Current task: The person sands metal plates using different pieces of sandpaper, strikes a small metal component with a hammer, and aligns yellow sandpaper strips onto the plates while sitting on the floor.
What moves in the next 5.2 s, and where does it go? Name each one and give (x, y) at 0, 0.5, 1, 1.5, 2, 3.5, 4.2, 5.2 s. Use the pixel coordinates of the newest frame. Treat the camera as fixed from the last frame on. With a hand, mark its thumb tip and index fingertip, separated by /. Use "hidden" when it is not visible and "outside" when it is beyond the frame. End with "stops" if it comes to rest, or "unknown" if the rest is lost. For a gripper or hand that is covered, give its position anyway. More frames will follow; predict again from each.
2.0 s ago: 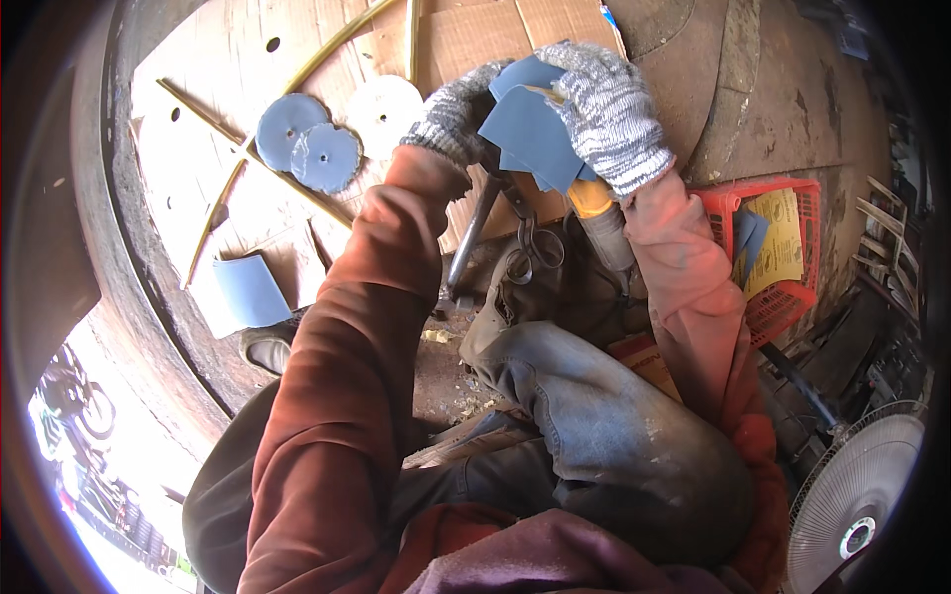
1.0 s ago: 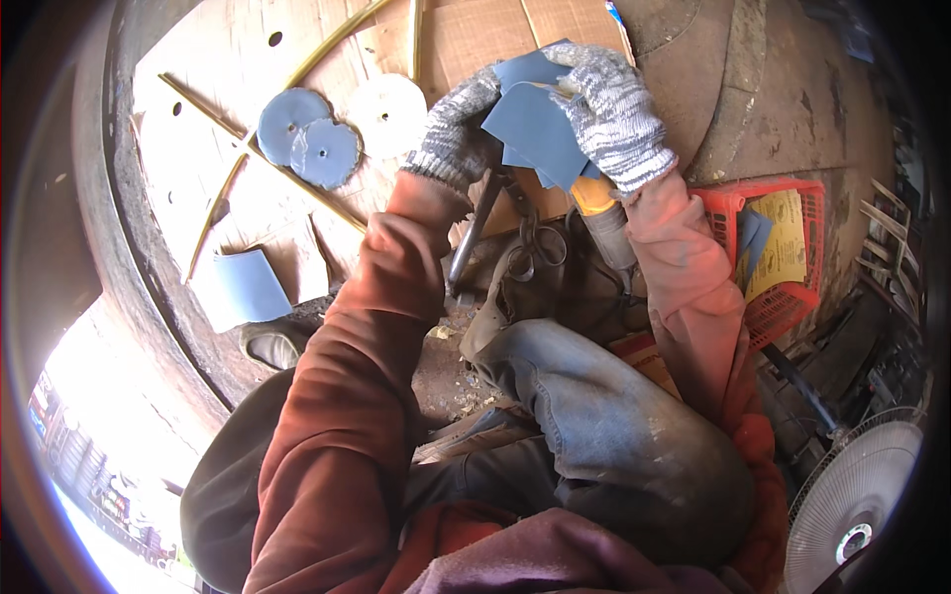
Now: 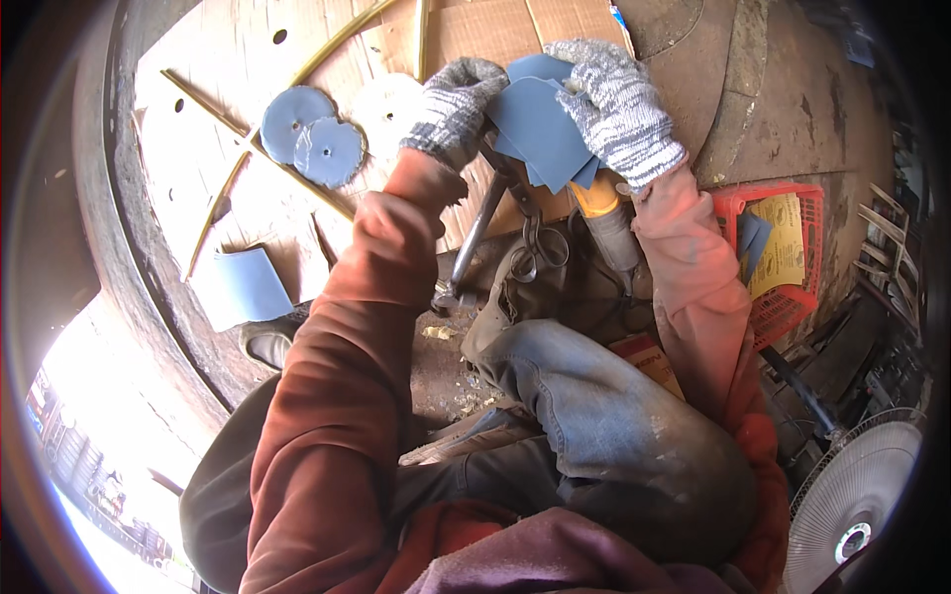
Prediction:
left hand: (499, 75)/(502, 74) (496, 85)/(508, 71) (537, 97)/(532, 83) (528, 100)/(516, 84) (525, 62)/(528, 66) (478, 79)/(499, 72) (484, 56)/(500, 69) (491, 75)/(507, 75)
right hand: (563, 91)/(561, 71) (559, 97)/(549, 60) (561, 85)/(553, 60) (567, 90)/(577, 59) (568, 92)/(583, 67) (572, 122)/(563, 94) stops

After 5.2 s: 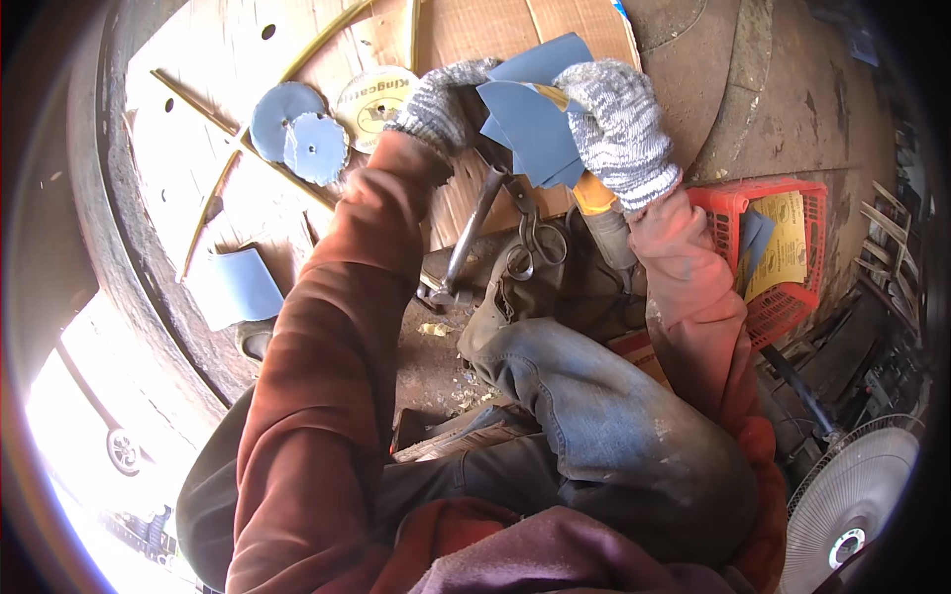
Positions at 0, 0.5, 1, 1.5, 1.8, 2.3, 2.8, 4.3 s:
left hand: (485, 67)/(502, 66) (477, 74)/(490, 66) (494, 94)/(511, 70) (488, 100)/(508, 77) (493, 97)/(507, 72) (526, 102)/(526, 74) (463, 82)/(478, 59) (492, 55)/(515, 66)
right hand: (573, 114)/(561, 80) (571, 109)/(557, 77) (556, 94)/(563, 78) (557, 83)/(589, 60) (560, 76)/(592, 54) (565, 74)/(551, 28) (563, 96)/(549, 74) (574, 103)/(554, 72)

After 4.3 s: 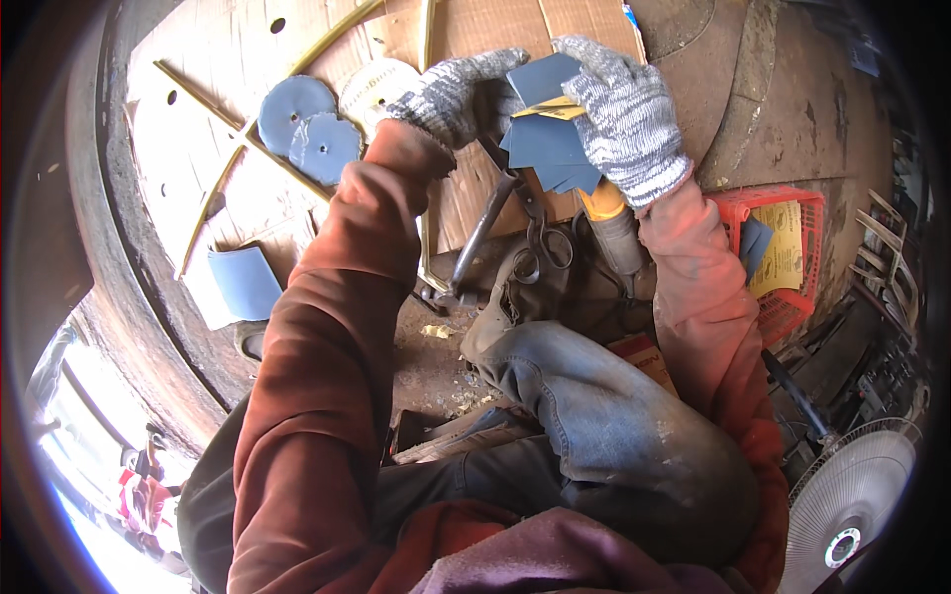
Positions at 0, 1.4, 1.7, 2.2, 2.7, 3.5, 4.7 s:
left hand: (508, 60)/(529, 72) (538, 71)/(533, 70) (513, 72)/(519, 75) (544, 80)/(540, 77) (538, 115)/(539, 94) (509, 85)/(518, 64) (498, 94)/(515, 70)
right hand: (587, 111)/(569, 80) (578, 99)/(569, 70) (578, 94)/(585, 56) (587, 95)/(610, 51) (565, 99)/(553, 68) (569, 108)/(553, 75) (567, 109)/(547, 72)

